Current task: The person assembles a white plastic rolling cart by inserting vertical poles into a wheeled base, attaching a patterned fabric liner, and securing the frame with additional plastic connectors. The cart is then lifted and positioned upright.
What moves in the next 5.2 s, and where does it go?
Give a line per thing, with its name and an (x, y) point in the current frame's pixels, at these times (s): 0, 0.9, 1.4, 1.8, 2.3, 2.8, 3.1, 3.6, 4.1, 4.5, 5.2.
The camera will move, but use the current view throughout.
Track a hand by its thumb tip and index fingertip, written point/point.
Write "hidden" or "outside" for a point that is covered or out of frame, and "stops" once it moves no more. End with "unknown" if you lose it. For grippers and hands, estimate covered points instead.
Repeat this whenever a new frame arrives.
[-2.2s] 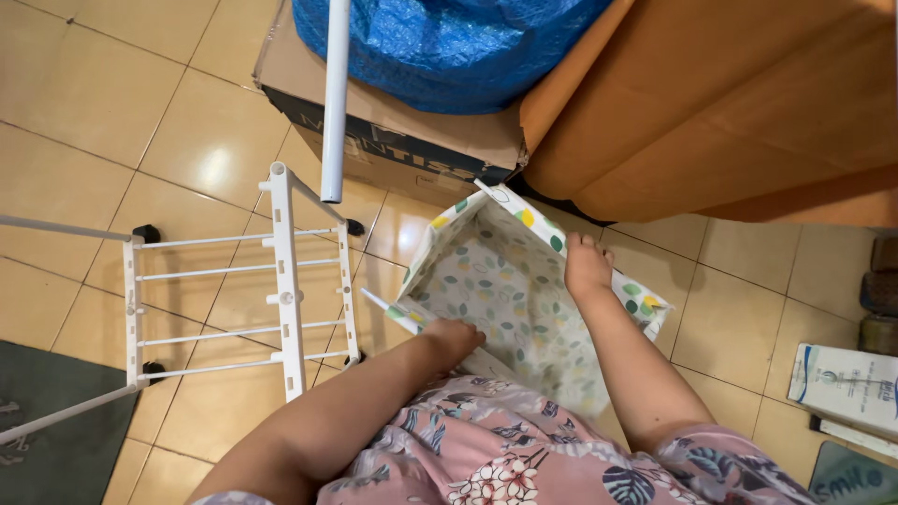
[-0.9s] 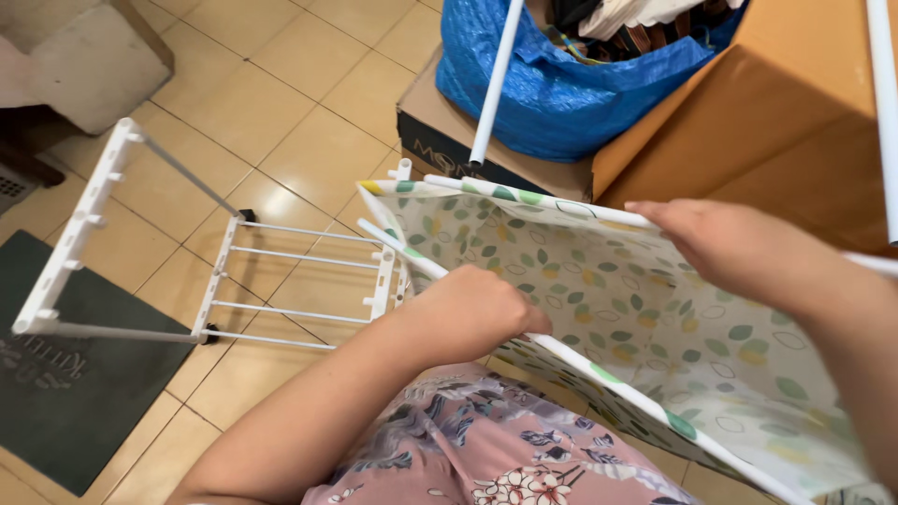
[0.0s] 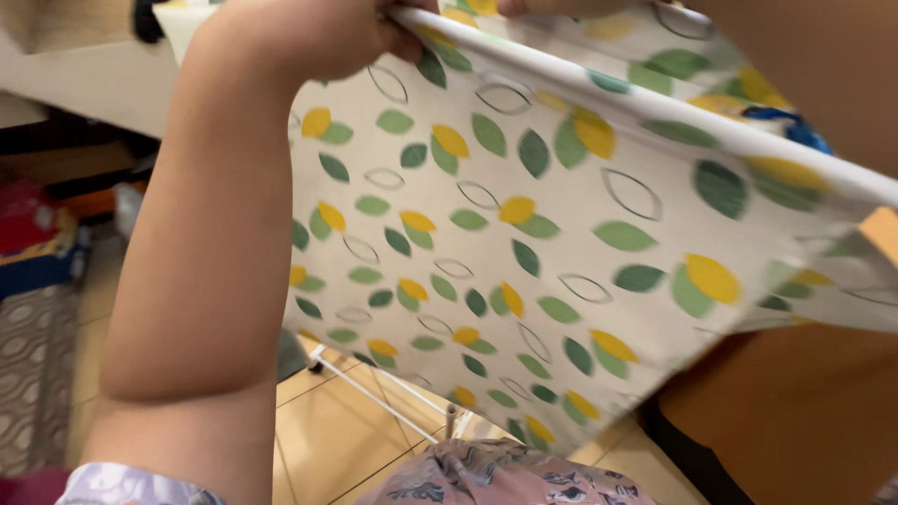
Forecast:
leaf-patterned fabric liner with rods: (533, 224) (393, 206) (367, 245) (369, 273) (377, 279) (377, 283) (375, 283) (372, 283) (371, 283) (372, 284) (379, 287)
left hand: (404, 34)/(415, 30) (263, 189)/(288, 189) (265, 266)/(277, 267) (292, 297)/(301, 299) (309, 304)/(319, 307) (318, 306)/(328, 309) (317, 307)/(327, 310) (313, 306)/(327, 305) (312, 308)/(328, 307) stops
right hand: (526, 39)/(538, 19) (380, 89)/(367, 61) (392, 164)/(381, 140) (420, 212)/(402, 204) (430, 232)/(406, 216) (422, 232)/(403, 220) (421, 235)/(406, 222) (423, 246)/(414, 221) (428, 242)/(412, 225) (428, 241)/(415, 225) (442, 248)/(430, 226)

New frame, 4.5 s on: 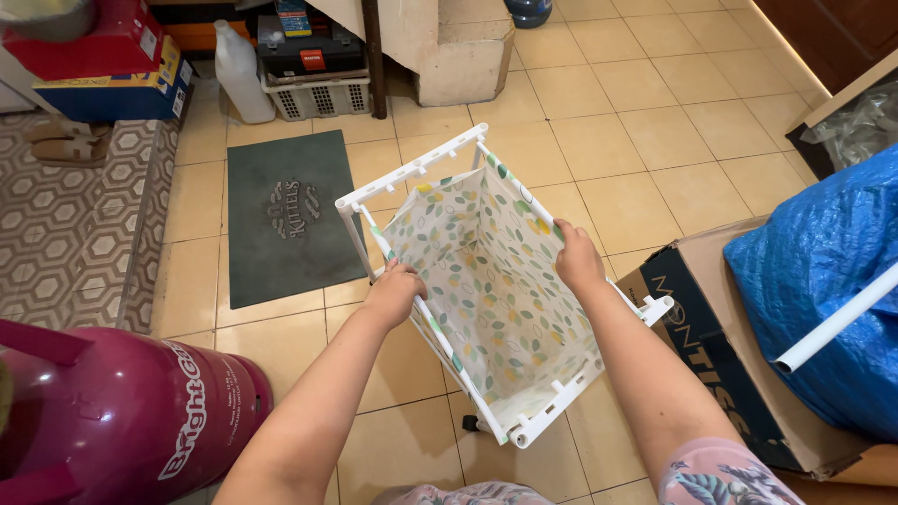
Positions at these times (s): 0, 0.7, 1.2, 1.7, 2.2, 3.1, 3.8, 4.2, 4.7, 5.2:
leaf-patterned fabric liner with rods: (483, 283) (489, 290) (509, 293) (493, 285) (504, 304) (541, 350) (542, 350) (543, 346) (535, 353) (529, 351)
white plastic rolling cart frame: (483, 295) (483, 295) (483, 295) (483, 295) (512, 311) (544, 342) (548, 344) stops
left hand: (404, 295)/(423, 298) (408, 300)/(427, 304) (416, 301)/(425, 301) (368, 248)/(346, 228) (359, 242)/(358, 231) (377, 356)/(383, 331) stops
right hand: (569, 250)/(557, 222) (581, 262)/(574, 227) (454, 290)/(453, 270) (421, 313)/(416, 284) (454, 345)/(446, 318) (413, 368)/(408, 348) (401, 367)/(406, 364) stops

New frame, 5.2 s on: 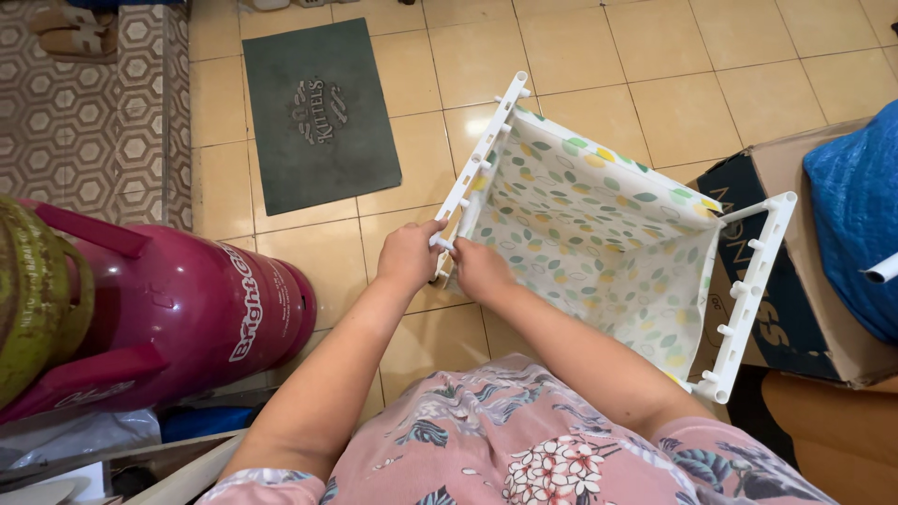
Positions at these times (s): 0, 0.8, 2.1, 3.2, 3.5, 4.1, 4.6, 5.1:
leaf-patterned fabric liner with rods: (589, 241) (580, 244) (568, 237) (567, 223) (554, 226) (566, 220) stops
white plastic rolling cart frame: (600, 244) (599, 244) (598, 243) (544, 235) (524, 232) stops
left hand: (436, 247)/(443, 222) (438, 248)/(445, 223) (441, 248)/(444, 222) (675, 373)/(681, 353) (672, 387)/(677, 371) (688, 374)/(687, 368) stops
right hand: (455, 253)/(460, 256) (453, 254)/(459, 254) (453, 253)/(458, 248) (727, 371)/(731, 367) (691, 376)/(700, 369) (692, 380)/(691, 367) stops

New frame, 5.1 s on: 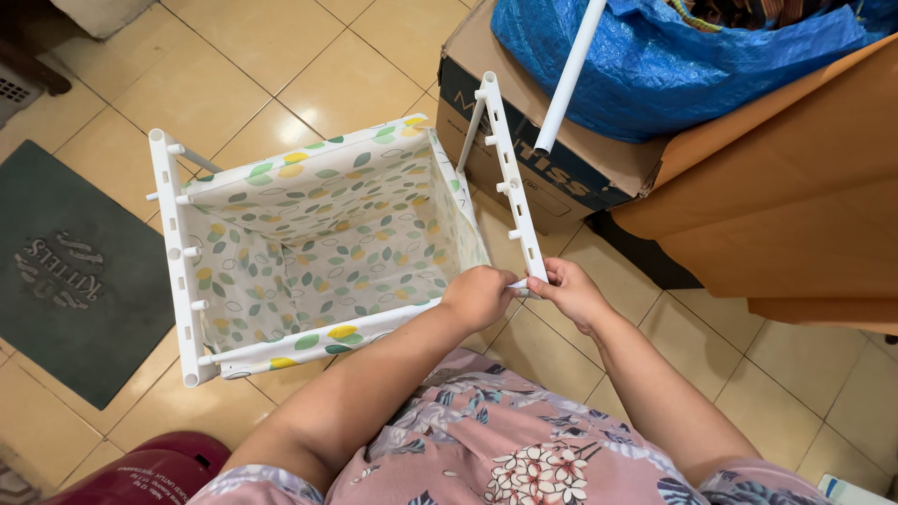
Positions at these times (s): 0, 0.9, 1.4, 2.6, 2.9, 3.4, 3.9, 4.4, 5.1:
leaf-patterned fabric liner with rods: (330, 250) (331, 246) (319, 244) (315, 236) (318, 237) (310, 238) (306, 241) (309, 244) (316, 242)
white plastic rolling cart frame: (344, 240) (345, 238) (335, 239) (322, 230) (323, 228) (321, 231) (319, 233) stops
left hand: (513, 292)/(515, 286) (511, 301)/(510, 296) (505, 294)/(499, 294) (482, 290)/(478, 290) (486, 289)/(480, 289) (465, 301)/(462, 293) (472, 291)/(466, 292) (469, 295)/(461, 296) (472, 292)/(472, 297)
right hand: (528, 282)/(525, 272) (530, 277)/(524, 269) (521, 282)/(513, 276) (501, 270)/(499, 273) (501, 271)/(495, 268) (487, 282)/(486, 267) (500, 265)/(489, 274) (494, 271)/(490, 277) (494, 265)/(484, 274)

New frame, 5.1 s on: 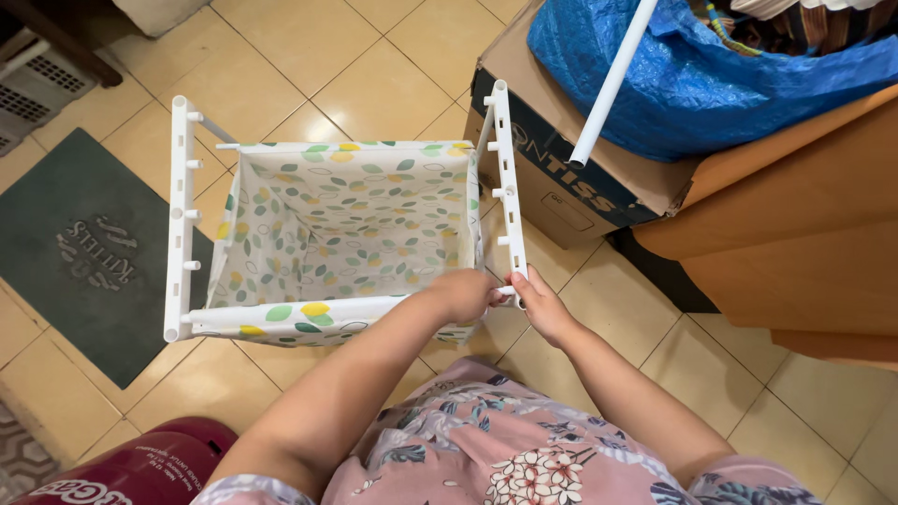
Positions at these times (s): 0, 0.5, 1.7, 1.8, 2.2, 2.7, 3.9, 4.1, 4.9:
leaf-patterned fabric liner with rods: (348, 238) (344, 237) (344, 244) (343, 244) (331, 241) (316, 233) (302, 185) (284, 184) (266, 215)
white plastic rolling cart frame: (345, 229) (344, 228) (342, 234) (340, 234) (331, 233) (322, 225) (320, 188) (304, 189) (285, 222)
left hand: (495, 299)/(494, 305) (486, 304)/(489, 303) (476, 309)/(476, 305) (477, 309)/(476, 305) (471, 307)/(472, 302) (456, 304)/(449, 289) (366, 313)/(392, 277) (310, 316)/(329, 288) (374, 382)/(375, 349)
right hand: (518, 275)/(507, 282) (510, 275)/(505, 283) (513, 274)/(503, 278) (513, 277)/(501, 277) (503, 282)/(487, 276) (489, 260)/(486, 248) (487, 202)/(494, 188) (462, 236)/(464, 227) (396, 298)/(401, 301)

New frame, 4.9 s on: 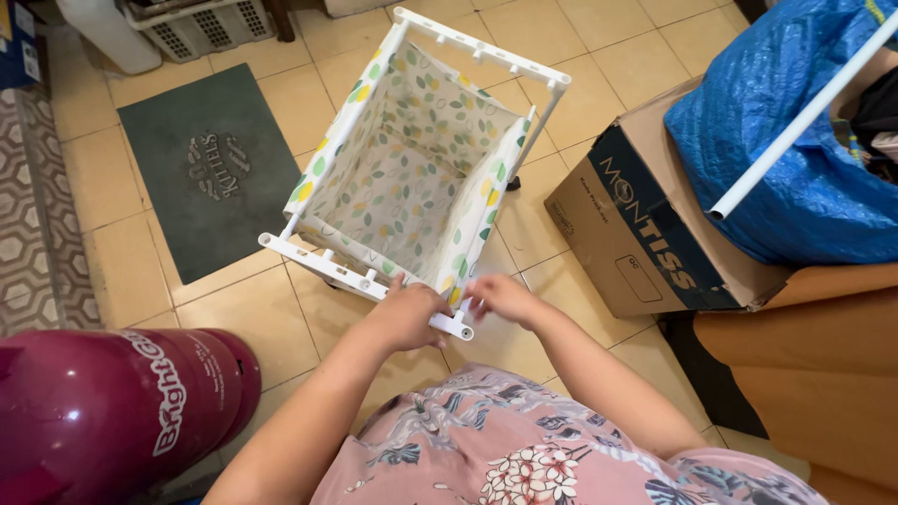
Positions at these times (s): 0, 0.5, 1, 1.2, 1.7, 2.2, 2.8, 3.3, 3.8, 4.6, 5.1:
leaf-patterned fabric liner with rods: (407, 171) (393, 170) (389, 160) (390, 160) (381, 166) (381, 167) (385, 177) (379, 176) stops
white plastic rolling cart frame: (418, 182) (400, 180) (394, 175) (391, 177) (386, 178) (386, 178) (395, 181) (388, 181) (385, 183) (389, 181) (391, 178)
left hand: (432, 347)/(443, 320) (369, 316)/(395, 305) (397, 328)/(384, 300) (395, 329)/(379, 309) (387, 317)/(372, 302) (378, 299)/(378, 292) (380, 306)/(379, 298) (378, 307)/(379, 298) (376, 338)/(357, 317) (370, 341)/(350, 320) (371, 352)/(354, 318)
right hand: (469, 288)/(469, 294) (445, 288)/(441, 273) (429, 272)/(434, 257) (428, 266)/(424, 264) (415, 263)/(432, 231) (417, 256)/(424, 229) (549, 132)/(539, 127) (408, 292)/(387, 264) (395, 304)/(385, 301) (387, 298)/(379, 298) (389, 297)/(381, 298)

